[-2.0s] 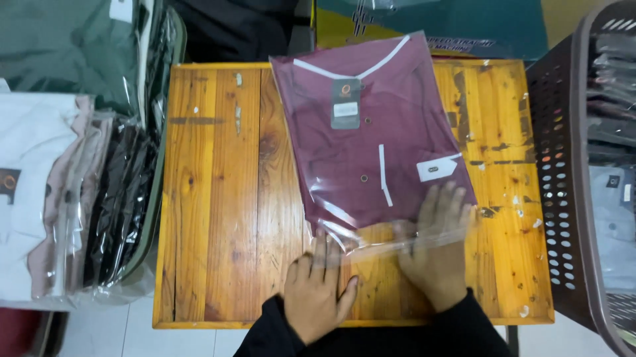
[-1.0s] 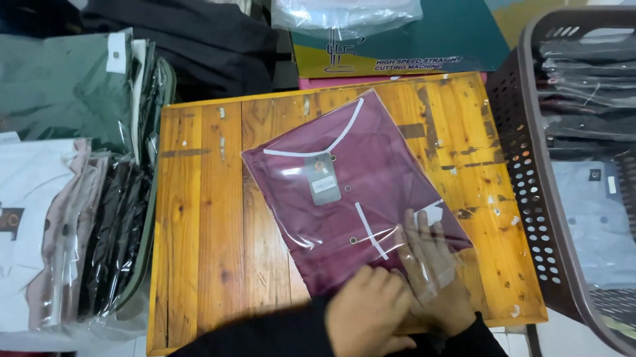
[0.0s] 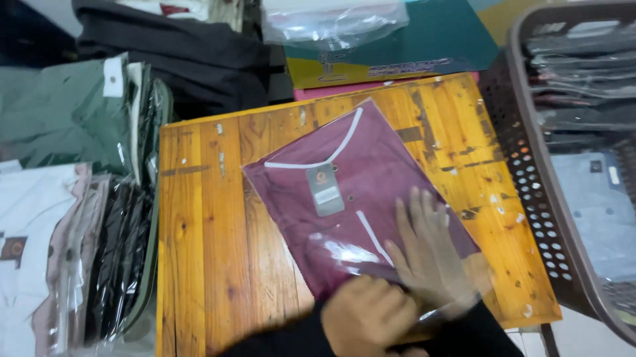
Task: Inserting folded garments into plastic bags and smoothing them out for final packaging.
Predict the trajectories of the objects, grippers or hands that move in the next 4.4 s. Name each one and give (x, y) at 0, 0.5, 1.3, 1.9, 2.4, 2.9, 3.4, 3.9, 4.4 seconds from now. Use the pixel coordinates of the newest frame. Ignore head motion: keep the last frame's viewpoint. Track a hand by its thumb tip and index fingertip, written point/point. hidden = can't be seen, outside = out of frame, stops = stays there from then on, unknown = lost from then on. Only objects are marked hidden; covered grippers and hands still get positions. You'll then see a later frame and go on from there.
maroon shirt in clear plastic bag: (360, 206) (359, 208) (354, 206) (351, 207) (348, 204) (345, 206) (367, 191) (399, 139) (288, 195)
left hand: (429, 355)/(410, 305) (297, 195)/(271, 154) (346, 262)/(316, 198) (336, 217)/(312, 160) (363, 303)/(379, 251) (325, 245)/(323, 212) (306, 204)/(300, 171) (253, 170)/(277, 157) (240, 177)/(242, 162)
right hand: (387, 241)/(398, 198) (469, 292)/(477, 252) (386, 187)/(375, 175) (351, 155)/(345, 123) (388, 193)/(383, 159) (417, 209)/(414, 177) (451, 182)/(444, 181) (409, 104)/(398, 94) (311, 180)/(308, 147)

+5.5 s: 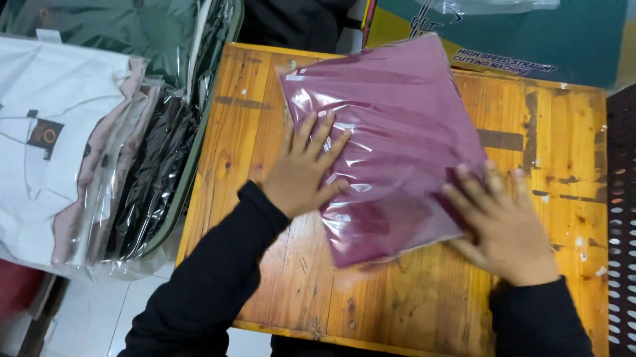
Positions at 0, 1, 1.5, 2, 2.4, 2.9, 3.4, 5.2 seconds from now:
maroon shirt in clear plastic bag: (388, 151) (395, 154) (396, 165) (400, 164) (399, 164) (401, 166) (402, 167) (395, 167)
thin adhesive backing strip: (354, 285) (354, 285) (464, 233) (461, 233) (462, 234) (463, 236) (469, 240) (540, 301)
left hand: (353, 184)/(352, 129) (391, 280)/(431, 240) (377, 285)/(424, 248) (375, 285)/(420, 243) (376, 295)/(423, 245) (379, 290)/(423, 245) (380, 293)/(422, 247) (374, 295)/(422, 262)
right hand: (440, 242)/(440, 184) (458, 245)/(457, 245) (376, 312)/(375, 290) (378, 321)/(379, 287) (390, 319)/(402, 327) (385, 294)/(386, 291) (399, 301)/(396, 304) (597, 355)/(596, 320)

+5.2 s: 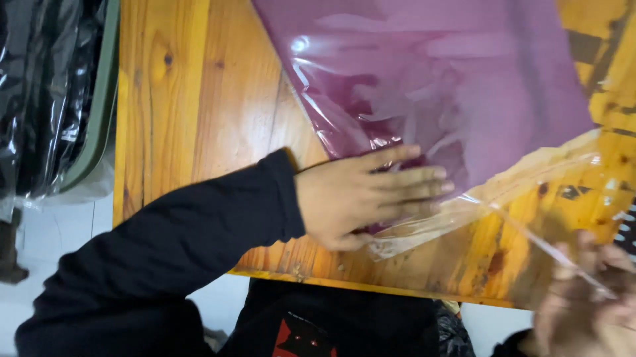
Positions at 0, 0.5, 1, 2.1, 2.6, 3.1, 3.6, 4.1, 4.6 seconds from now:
maroon shirt in clear plastic bag: (422, 79) (418, 61) (425, 77) (441, 80) (427, 83) (427, 82) (420, 79) (441, 93) (426, 94)
left hand: (372, 247)/(439, 213) (406, 270)/(415, 254) (350, 288)/(340, 251) (339, 33)/outside (500, 92)/(539, 40) (566, 134)/(563, 121) (518, 146)/(523, 155) (557, 183)/(599, 166) (366, 69)/outside

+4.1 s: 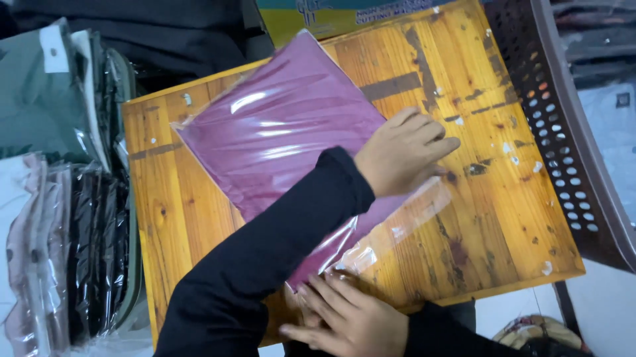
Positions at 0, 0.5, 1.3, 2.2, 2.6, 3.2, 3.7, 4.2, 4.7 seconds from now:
maroon shirt in clear plastic bag: (303, 159) (303, 162) (280, 155) (295, 158) stops
left hand: (437, 171)/(444, 149) (265, 165)/(207, 131) (240, 178)/(206, 134) (280, 298)/(267, 289) (281, 292)/(270, 286) (268, 288)/(255, 280) (266, 280)/(265, 278) (266, 275)/(245, 273) (265, 271)/(240, 263)
right hand: (310, 340)/(285, 327) (337, 127)/(332, 77) (377, 154)/(354, 126) (422, 193)/(424, 191) (417, 201)/(417, 194) (424, 189)/(421, 189) (426, 188)/(422, 185) (423, 182)/(429, 178) (419, 180)/(433, 165)

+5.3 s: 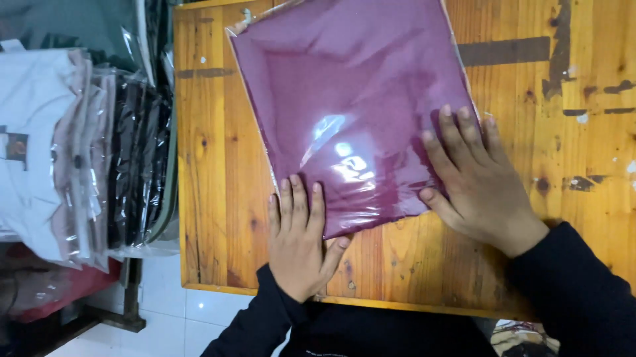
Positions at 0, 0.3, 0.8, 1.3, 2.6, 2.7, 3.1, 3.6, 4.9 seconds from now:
maroon shirt in clear plastic bag: (358, 114) (352, 113) (383, 147) (505, 204) (411, 145) (408, 149) (410, 139) (402, 148) (388, 154)
left hand: (348, 235)/(316, 182) (313, 219)/(265, 182) (323, 216)/(324, 180) (255, 192)/(250, 154) (370, 156)/(363, 92) (395, 138)/(395, 72) (409, 121)/(405, 54) (379, 180)/(376, 105) (301, 168)/(276, 123)
right hand: (418, 191)/(424, 126) (400, 224)/(414, 157) (415, 243)/(368, 221) outside (454, 135)/(456, 82) (442, 113)/(452, 51) (407, 110)/(417, 54) (452, 169)/(435, 111) (514, 137)/(522, 120)

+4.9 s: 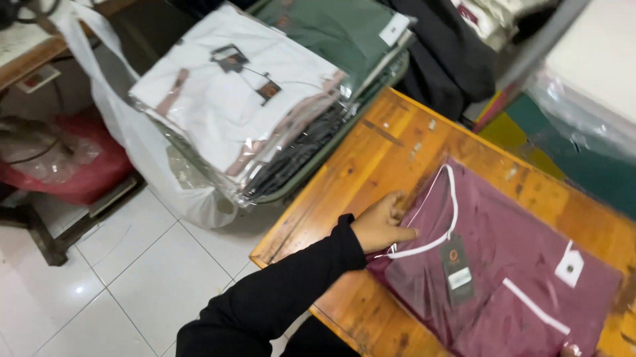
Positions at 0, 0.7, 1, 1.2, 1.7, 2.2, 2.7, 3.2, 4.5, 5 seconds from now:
maroon shirt in clear plastic bag: (497, 273) (281, 75) (267, 96) (265, 102) (265, 105) (259, 110) (264, 116) (258, 119) (248, 108) (232, 89)
left hand: (420, 238)/(410, 197) (144, 30)/outside (171, 55)/(171, 39) (171, 58)/(173, 45) (233, 16)/outside (237, 28)/(249, 23) (239, 47)/(253, 45) (243, 36)/(249, 29) (171, 71)/(163, 56) (260, 149)/(237, 100)
right hand: (564, 326)/(575, 317) (324, 135)/(345, 87) (273, 127)/(277, 92) (272, 135)/(276, 95) (264, 140)/(263, 101) (267, 142)/(268, 110) (264, 142)/(270, 110) (300, 117)/(302, 85) (284, 137)/(278, 110) (356, 134)/(371, 105)

